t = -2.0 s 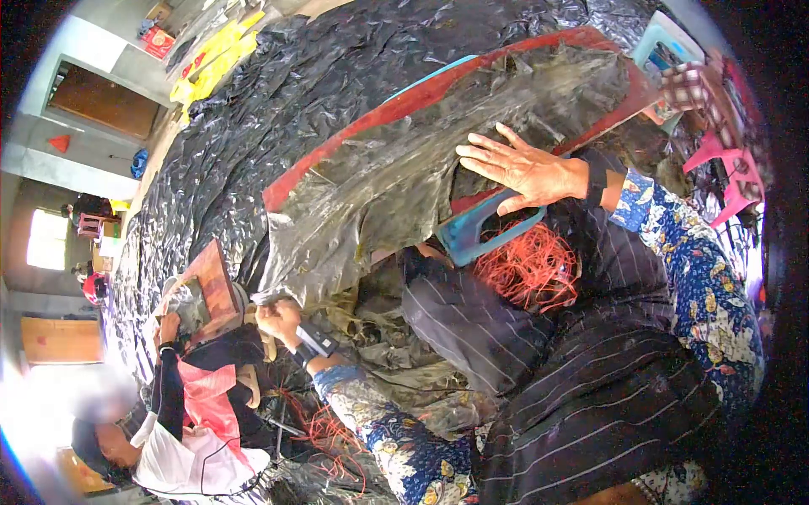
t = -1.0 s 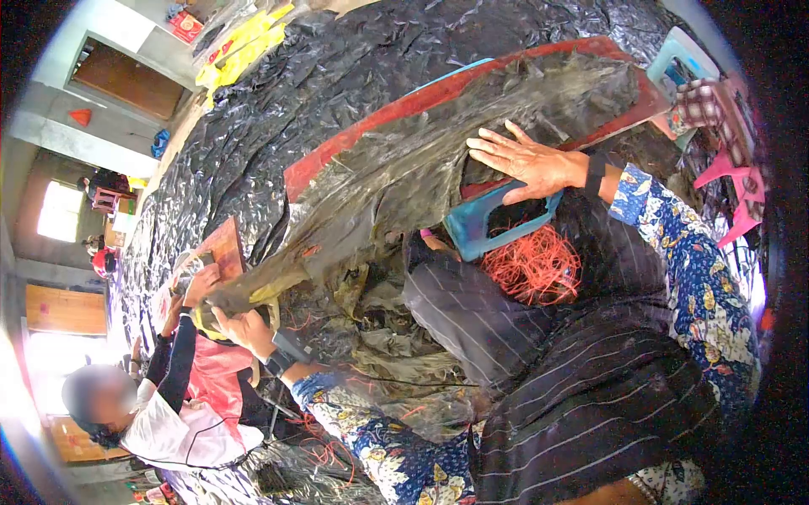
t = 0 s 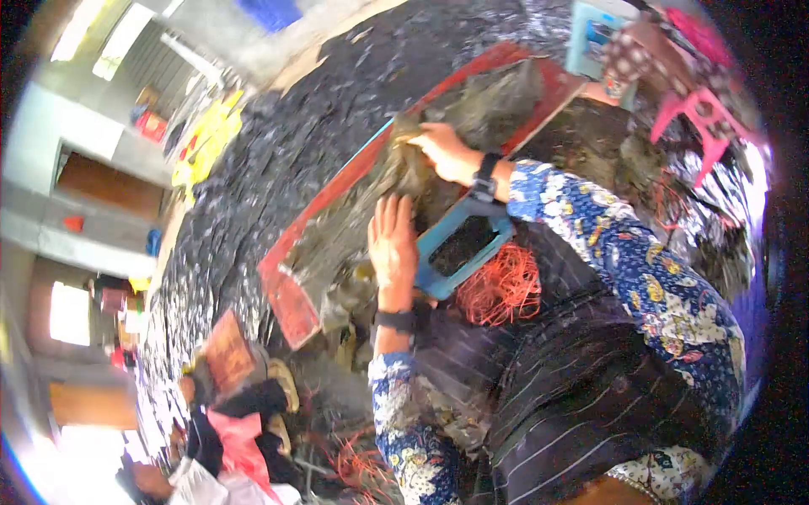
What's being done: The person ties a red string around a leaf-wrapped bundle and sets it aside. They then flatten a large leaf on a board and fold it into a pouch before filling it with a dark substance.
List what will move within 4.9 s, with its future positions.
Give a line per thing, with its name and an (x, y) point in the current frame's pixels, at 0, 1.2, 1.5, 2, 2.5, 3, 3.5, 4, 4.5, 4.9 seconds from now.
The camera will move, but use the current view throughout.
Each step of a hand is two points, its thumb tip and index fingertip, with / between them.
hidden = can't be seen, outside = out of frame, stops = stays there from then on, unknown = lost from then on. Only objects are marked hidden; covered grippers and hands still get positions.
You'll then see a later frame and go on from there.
large olive-green kelp leaf: (398, 183) (433, 162) (413, 172) (419, 160) (407, 168) (404, 175) (434, 161) (432, 159) (436, 158) (431, 162)
left hand: (408, 225)/(405, 196) (405, 237)/(403, 209) (411, 235)/(407, 210) (337, 285)/(327, 286) (346, 282)/(343, 287) (330, 289)/(317, 284) (371, 265)/(345, 248) (366, 268)/(343, 249) unknown
right hand: (404, 137)/(399, 137) (513, 72)/(516, 71) (514, 51)/(516, 50) (304, 229)/(306, 220) (306, 220)/(313, 212) (308, 237)/(301, 222) (413, 230)/(384, 199) (469, 178)/(446, 142) (520, 73)/(532, 78) (521, 73)/(527, 77)

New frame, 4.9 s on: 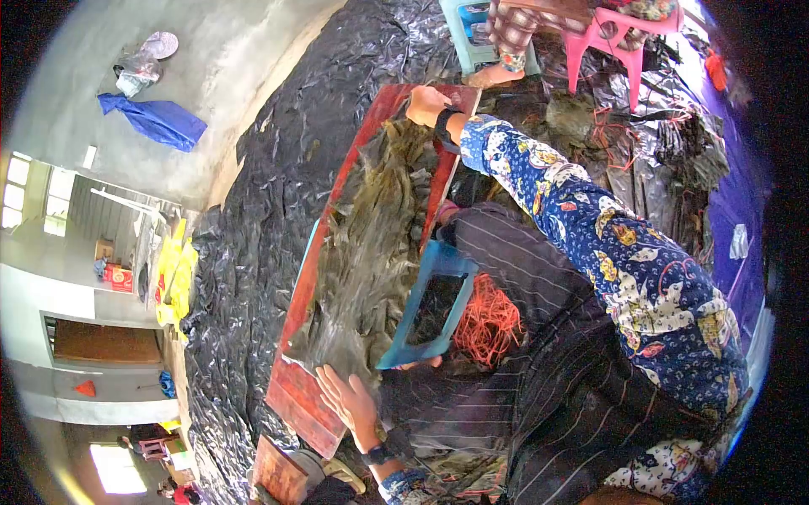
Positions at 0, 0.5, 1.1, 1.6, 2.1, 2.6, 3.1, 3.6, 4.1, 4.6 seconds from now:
large olive-green kelp leaf: (367, 246) (368, 244) (371, 240) (374, 238) (373, 237) (372, 246) (346, 301) (350, 293) (351, 288) (348, 283)
right hand: (411, 112)/(418, 112) (409, 92)/(416, 96) (412, 83)/(415, 89) (406, 91)/(423, 94) (412, 73)/(414, 81) (404, 89)/(411, 66) (310, 231)/(290, 219) (331, 359)/(320, 359) (343, 330)/(344, 324) (347, 326)/(346, 321)

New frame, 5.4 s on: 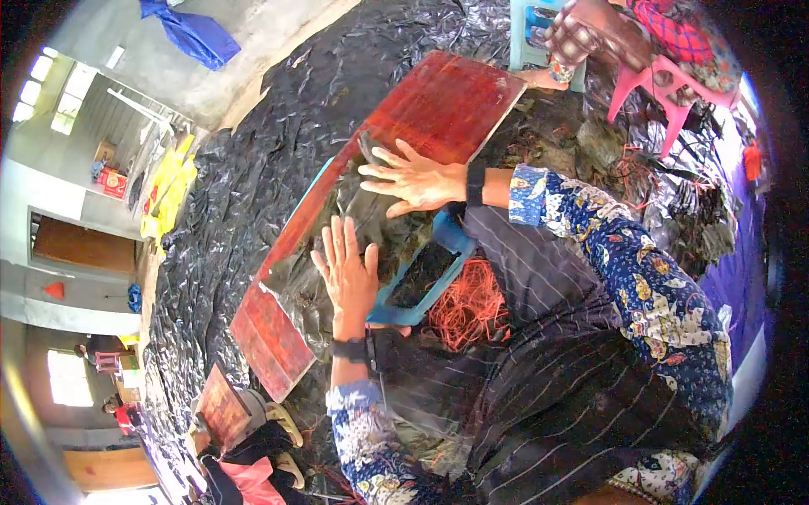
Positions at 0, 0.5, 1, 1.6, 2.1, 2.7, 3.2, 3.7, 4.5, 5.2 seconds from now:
large olive-green kelp leaf: (348, 240) (351, 230) (342, 256) (354, 237) (369, 225) (375, 197) (375, 200) (383, 206) stops
left hand: (370, 250)/(345, 223) (377, 248)/(351, 223) (280, 322)/(272, 317) (287, 307)/(290, 316) (288, 268)/(284, 273) (356, 185)/(347, 191) (401, 183)/(394, 171) (324, 236)/(299, 215) (392, 233)/(375, 200) (441, 225)/(410, 183)
right hand: (392, 216)/(366, 184) (408, 203)/(389, 165) (386, 221)/(356, 189) (351, 308)/(321, 288) (354, 298)/(335, 279) (404, 184)/(407, 159) (401, 169)/(415, 175) (389, 173)/(387, 145) (406, 199)/(382, 181) (435, 146)/(437, 142)

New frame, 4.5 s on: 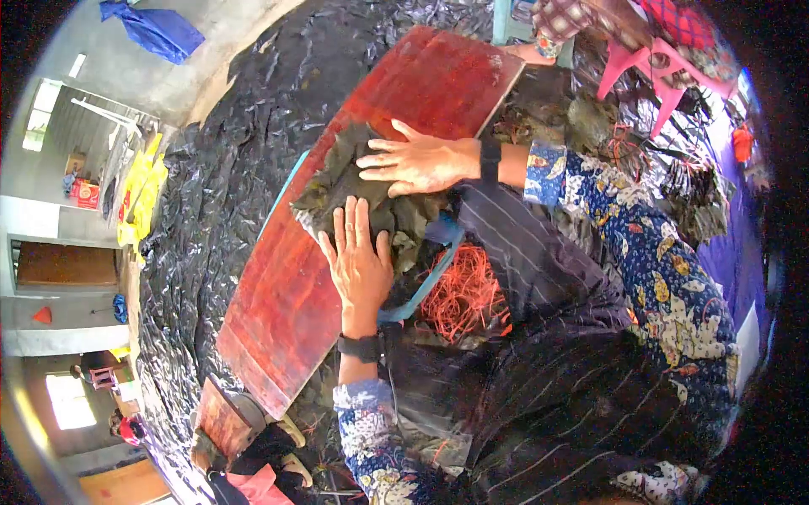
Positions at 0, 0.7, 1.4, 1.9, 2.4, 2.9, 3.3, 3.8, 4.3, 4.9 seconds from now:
large olive-green kelp leaf: (367, 205) (371, 205) (372, 207) (356, 231) (336, 258) (330, 264) (335, 271) (340, 259) (331, 260) (328, 266)
left hand: (380, 235)/(359, 200) (436, 226)/(399, 181) (427, 212)/(356, 184) (290, 349)/(288, 329) (288, 348)/(275, 325) (272, 322)/(262, 322) (320, 286)/(284, 269) (276, 273)/(288, 260) (296, 259)/(318, 267) (311, 260)/(309, 240)
right hand: (393, 195)/(364, 175) (426, 136)/(427, 130) (371, 176)/(379, 173) (305, 381)/(303, 369) (363, 226)/(343, 203) (334, 224)/(338, 219) (310, 270)/(305, 264) (332, 240)/(311, 222) (330, 223)/(328, 217) (328, 213)/(324, 206)

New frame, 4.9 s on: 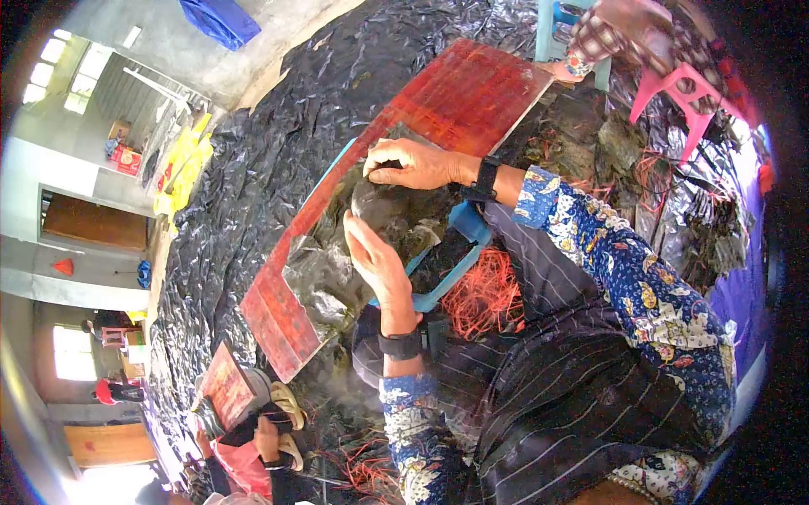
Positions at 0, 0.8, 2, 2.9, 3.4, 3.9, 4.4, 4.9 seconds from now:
large olive-green kelp leaf: (367, 227) (370, 222) (372, 227) (370, 220) (396, 194) (405, 186) (390, 190) (400, 180)
left hand: (352, 221)/(351, 209) (355, 226)/(354, 219) (372, 220)/(352, 205) (306, 276)/(305, 289) (351, 193)/(337, 193) (364, 182)/(353, 186) (426, 160)/(412, 159) (445, 171)/(427, 153)
right hand: (372, 183)/(369, 179) (387, 233)/(364, 222) (400, 247)/(372, 221) (386, 241)/(374, 231) (392, 240)/(376, 228) (439, 157)/(444, 150) (434, 182)/(433, 168) (451, 144)/(454, 137)

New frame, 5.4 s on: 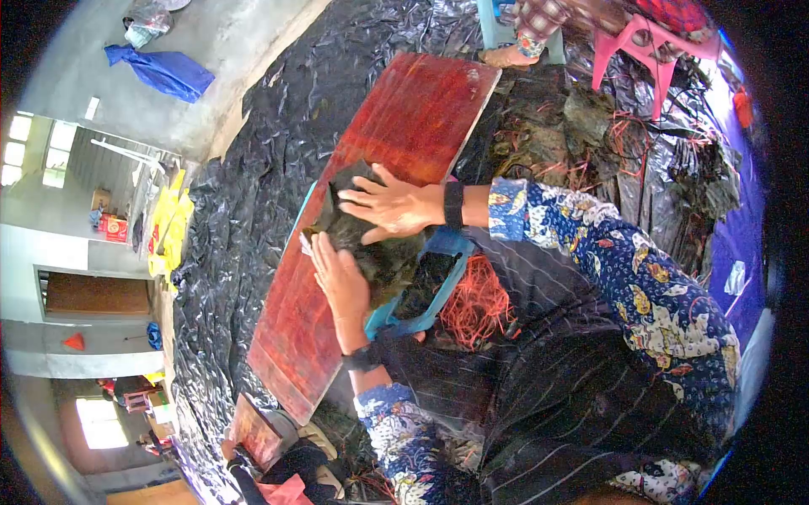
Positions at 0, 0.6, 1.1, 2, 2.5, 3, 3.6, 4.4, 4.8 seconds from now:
left hand: (347, 253)/(321, 234) (368, 251)/(335, 227) (336, 235)/(322, 222) (351, 249)/(320, 236) (375, 263)/(339, 239) (407, 279)/(371, 244) (409, 279)/(379, 247) (408, 282)/(378, 247) (394, 290)/(372, 251)
right hand: (371, 237)/(350, 202) (383, 235)/(359, 201) (381, 236)/(359, 202) (384, 236)/(360, 205) (383, 236)/(360, 205) (388, 178)/(365, 157) (358, 239)/(332, 220) (386, 234)/(352, 213) (454, 215)/(403, 191)

